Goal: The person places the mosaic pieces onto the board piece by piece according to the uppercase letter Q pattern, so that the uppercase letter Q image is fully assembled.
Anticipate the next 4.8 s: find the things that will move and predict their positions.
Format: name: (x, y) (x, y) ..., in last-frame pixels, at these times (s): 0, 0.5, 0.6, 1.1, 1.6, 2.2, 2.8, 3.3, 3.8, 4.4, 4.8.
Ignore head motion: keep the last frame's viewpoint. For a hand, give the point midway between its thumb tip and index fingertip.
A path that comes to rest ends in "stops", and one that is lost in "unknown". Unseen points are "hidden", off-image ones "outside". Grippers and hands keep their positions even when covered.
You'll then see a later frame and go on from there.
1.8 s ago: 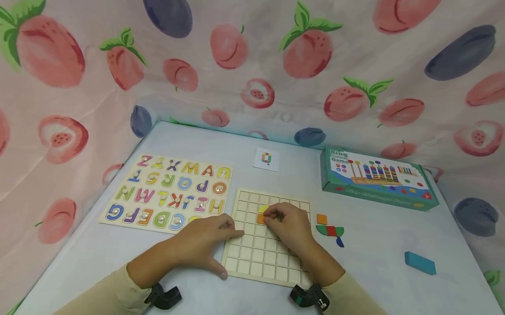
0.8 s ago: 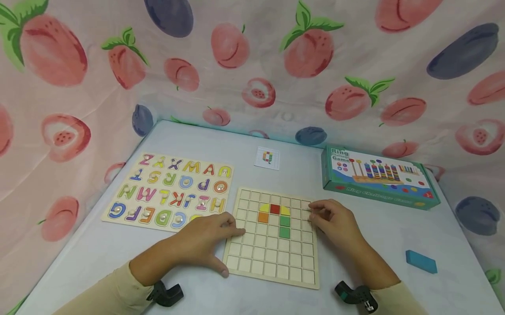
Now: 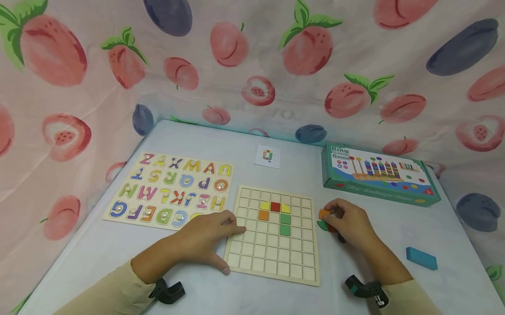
orange square tile: (324, 214) (320, 211) (319, 211) (297, 212) (268, 220) (262, 226) stops
right hand: (325, 213) (323, 206) (323, 205) (301, 206) (272, 216) (265, 223) (281, 216) (320, 216) (325, 222) (322, 222) (322, 217)

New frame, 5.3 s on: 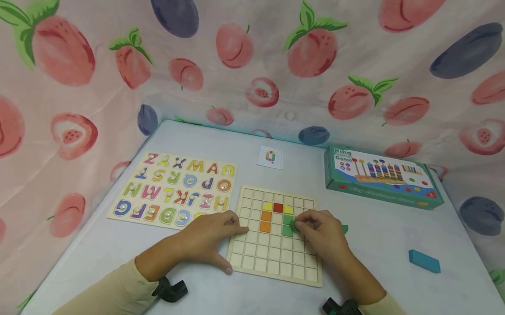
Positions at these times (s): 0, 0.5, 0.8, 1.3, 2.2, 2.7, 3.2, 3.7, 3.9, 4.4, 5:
green quarter-circle tile: (294, 225) (267, 236) stops
red square tile: (335, 227) (335, 227) (335, 227) (335, 227) (335, 227) (334, 226) (321, 225) (285, 235) (278, 239) stops
right hand: (298, 221) (268, 232) (265, 236) (265, 235) (324, 221) (332, 224) (322, 218) (286, 231) (278, 234) (273, 237) (278, 235)

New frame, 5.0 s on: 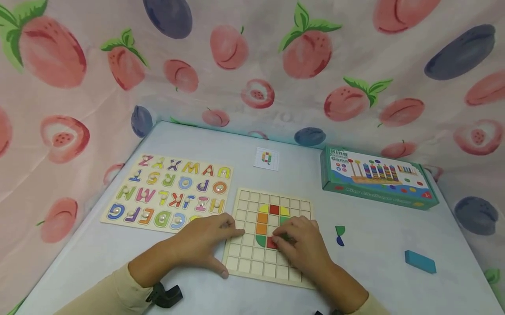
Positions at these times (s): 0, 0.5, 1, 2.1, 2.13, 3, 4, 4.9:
green quarter-circle tile: (340, 230) (340, 230) (340, 230) (336, 231) (333, 231) (284, 244) stops
right hand: (274, 237) (314, 227) (343, 223) (340, 226) (338, 226) (288, 241) (319, 232) (336, 241)

